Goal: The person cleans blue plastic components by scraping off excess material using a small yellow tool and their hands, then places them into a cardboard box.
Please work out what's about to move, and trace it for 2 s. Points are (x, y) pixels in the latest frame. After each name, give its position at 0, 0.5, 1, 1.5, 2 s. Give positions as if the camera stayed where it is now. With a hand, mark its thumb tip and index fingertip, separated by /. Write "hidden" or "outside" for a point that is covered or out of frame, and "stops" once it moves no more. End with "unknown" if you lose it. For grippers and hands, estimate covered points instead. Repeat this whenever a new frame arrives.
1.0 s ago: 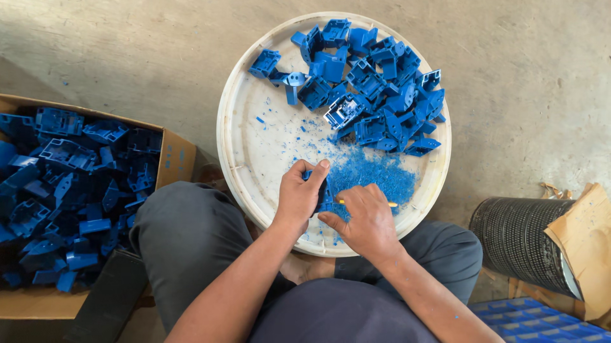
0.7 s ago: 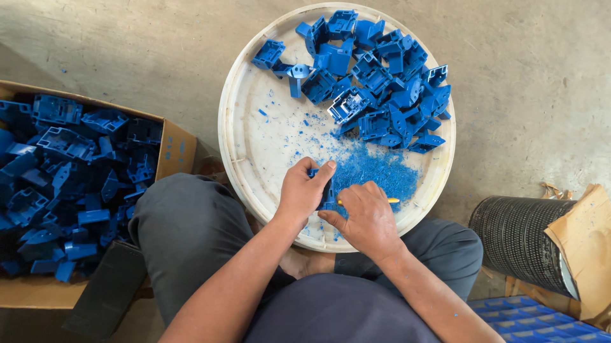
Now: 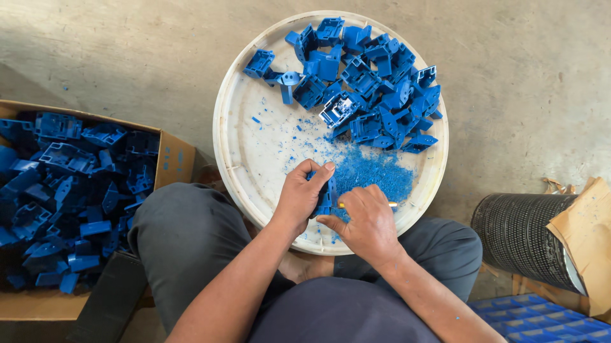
blue plastic component: (326, 195) (325, 194) (329, 200) (322, 209) (325, 209)
small yellow scraping tool: (367, 205) (344, 214) (358, 200) (341, 208) (344, 208)
left hand: (332, 166)/(326, 179) (323, 164)/(320, 178) (326, 178)/(331, 170) (329, 184)/(328, 176) (331, 185)/(330, 178)
right hand: (318, 222)/(344, 211) (317, 221)/(338, 216) (340, 199)/(345, 194) (314, 237)/(338, 212) (314, 237)/(341, 210)

